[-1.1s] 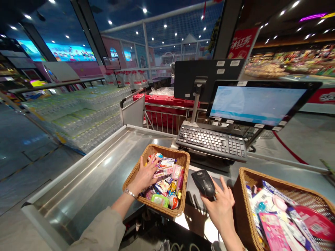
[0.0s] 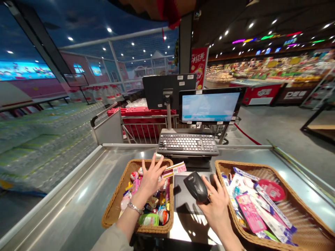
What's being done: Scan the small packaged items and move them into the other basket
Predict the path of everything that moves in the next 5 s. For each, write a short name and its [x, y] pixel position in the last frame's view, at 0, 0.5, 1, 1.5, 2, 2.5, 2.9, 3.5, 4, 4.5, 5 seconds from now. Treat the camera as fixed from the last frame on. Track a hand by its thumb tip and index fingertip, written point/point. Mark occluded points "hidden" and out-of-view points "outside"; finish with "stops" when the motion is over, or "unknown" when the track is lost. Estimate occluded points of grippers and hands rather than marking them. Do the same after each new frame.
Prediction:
black handheld barcode scanner: [196, 187] [196, 189] [196, 190] [202, 189] [217, 190] [236, 194] [258, 200] [293, 215] [243, 190] [212, 184] [190, 185]
flat pink pack with dark and yellow stripes: [175, 169] [180, 168] [181, 167] [186, 166] [200, 166] [211, 168] [222, 173] [267, 203] stops
left hand: [163, 177]/[167, 168] [168, 175]/[172, 166] [169, 175]/[173, 166] [173, 172]/[178, 164] [186, 170]/[191, 162] [197, 170]/[203, 162] [206, 171]/[214, 165] [231, 178]/[234, 160] [205, 178]/[204, 160] [186, 186]/[183, 165] [163, 192]/[158, 174]
right hand: [201, 198]/[197, 188] [203, 199]/[198, 191] [202, 199]/[197, 190] [209, 200]/[205, 187] [222, 202]/[219, 187] [233, 203]/[238, 191] [252, 207]/[263, 197] [283, 220]/[292, 216] [241, 198]/[243, 192] [211, 194]/[215, 183] [189, 193]/[193, 182]

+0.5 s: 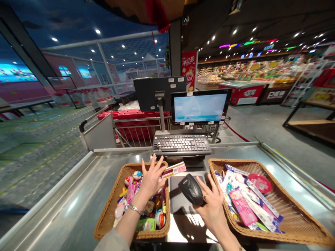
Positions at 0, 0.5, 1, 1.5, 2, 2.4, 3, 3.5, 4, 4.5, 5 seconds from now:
black handheld barcode scanner: [191, 190] [191, 190] [197, 189] [211, 189] [228, 191] [248, 194] [279, 205] [235, 186] [206, 183] [185, 185] [178, 187]
flat pink pack with dark and yellow stripes: [175, 169] [176, 169] [181, 167] [194, 166] [204, 168] [215, 172] [256, 197] stops
left hand: [163, 177]/[167, 168] [164, 177]/[168, 168] [168, 174]/[172, 165] [181, 171]/[185, 163] [191, 170]/[196, 162] [200, 171]/[207, 164] [223, 176]/[225, 158] [200, 178]/[198, 159] [182, 187]/[177, 166] [159, 196]/[153, 177] [141, 201]/[132, 186]
right hand: [198, 199]/[193, 191] [197, 199]/[192, 190] [204, 199]/[199, 186] [216, 200]/[213, 185] [226, 199]/[230, 188] [243, 202]/[253, 191] [270, 211]/[278, 207] [233, 194]/[235, 188] [206, 192]/[209, 182] [185, 193]/[188, 182] [178, 195]/[179, 189]

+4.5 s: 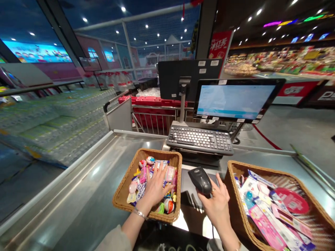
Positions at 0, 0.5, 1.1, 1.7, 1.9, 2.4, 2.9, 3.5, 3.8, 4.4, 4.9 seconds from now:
black handheld barcode scanner: [200, 181] [193, 181] [190, 179] [189, 179] [190, 179] [192, 180] [197, 181] [203, 182] [205, 182] stops
slim bright pink case: [143, 174] [143, 174] [143, 174] [143, 174] [144, 173] [150, 170] [167, 165] [179, 162] [182, 162] [187, 163] [188, 162]
left hand: [171, 184]/[167, 165] [153, 184]/[146, 169] [148, 182]/[142, 171] [146, 179]/[143, 175] [143, 178]/[142, 178] [149, 175]/[151, 169] [162, 171]/[165, 165] [174, 167]/[176, 161] [178, 166]/[180, 161] [182, 166]/[185, 161] [184, 166]/[187, 161]
right hand: [199, 189]/[203, 179] [191, 189]/[192, 183] [188, 188]/[190, 180] [187, 187]/[189, 180] [189, 187]/[191, 180] [192, 190]/[193, 183] [197, 189]/[198, 181] [203, 191]/[203, 185] [204, 191]/[204, 187] [205, 192]/[204, 185] [206, 195]/[204, 187]

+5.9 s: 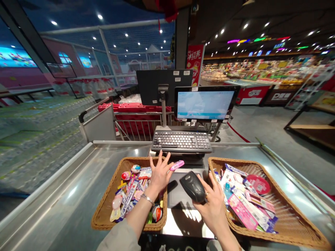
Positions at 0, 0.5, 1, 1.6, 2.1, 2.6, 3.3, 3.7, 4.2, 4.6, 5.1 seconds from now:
black handheld barcode scanner: [193, 188] [206, 188] [223, 192] [251, 198] [293, 214] [253, 198] [212, 182] [194, 181] [182, 183] [179, 183] [179, 182]
slim bright pink case: [177, 165] [186, 165] [199, 167] [215, 171] [235, 175] [239, 188] stops
left hand: [173, 169]/[175, 164] [182, 168]/[186, 163] [195, 170]/[199, 164] [213, 173]/[218, 168] [233, 179]/[238, 166] [210, 173]/[211, 160] [179, 181]/[176, 165] [162, 187]/[157, 171] [139, 193]/[135, 179] [136, 199]/[136, 187] [140, 204]/[141, 195]
right hand: [197, 197]/[194, 185] [210, 199]/[209, 183] [224, 202]/[228, 186] [244, 205]/[254, 195] [284, 219]/[289, 216] unknown

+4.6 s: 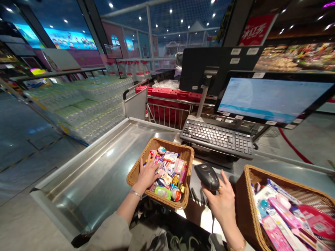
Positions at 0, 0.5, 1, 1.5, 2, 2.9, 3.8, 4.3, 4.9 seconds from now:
black handheld barcode scanner: [207, 176] [207, 176] [207, 177] [208, 178] [209, 178] [211, 179] [218, 179] [225, 180] [227, 180]
small white and pale yellow packet: [165, 178] [165, 178] [165, 178] [162, 174] [163, 173] [163, 169] [167, 167] [174, 159] [184, 153]
left hand: [160, 174]/[161, 164] [162, 179]/[163, 173] [163, 176]/[163, 172] [164, 176]/[161, 174] [164, 171]/[162, 173] [164, 174]/[164, 169] [164, 171]/[163, 166] [169, 162]/[171, 158] [179, 156]/[179, 153]
right hand: [204, 186]/[206, 180] [203, 185]/[205, 180] [203, 185]/[205, 181] [204, 187]/[207, 182] [205, 188]/[207, 183] [207, 189]/[210, 183] [215, 188]/[219, 180] [222, 188]/[226, 180] [226, 189]/[231, 179]

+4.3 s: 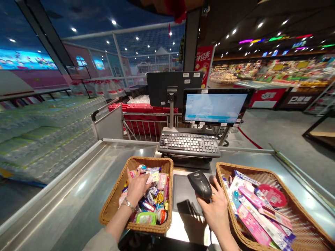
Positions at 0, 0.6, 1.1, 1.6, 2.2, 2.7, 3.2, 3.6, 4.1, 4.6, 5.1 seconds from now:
black handheld barcode scanner: [200, 185] [202, 185] [204, 186] [205, 188] [208, 192] [207, 193] [212, 195] [228, 198] [248, 204] [274, 216] [277, 217]
small white and pale yellow packet: [153, 177] [160, 169] [172, 165] [182, 165] [189, 166] [189, 167] [193, 167] [204, 168] [215, 170] [227, 175] [228, 178]
left hand: [150, 181]/[151, 176] [157, 173]/[157, 169] [167, 169]/[169, 163] [178, 170]/[179, 164] [185, 170]/[186, 164] [185, 170]/[187, 164] [189, 171]/[192, 164] [201, 171]/[204, 165] [212, 172]/[217, 167] [225, 175]/[231, 171] [227, 173]/[237, 164]
right hand: [199, 194]/[201, 184] [202, 194]/[205, 183] [203, 194]/[207, 183] [205, 198]/[207, 187] [210, 202]/[209, 190] [211, 203]/[209, 189] [215, 206]/[214, 195] [228, 208]/[233, 194] [242, 212]/[254, 201] [265, 221]/[273, 216] [268, 222]/[275, 217]

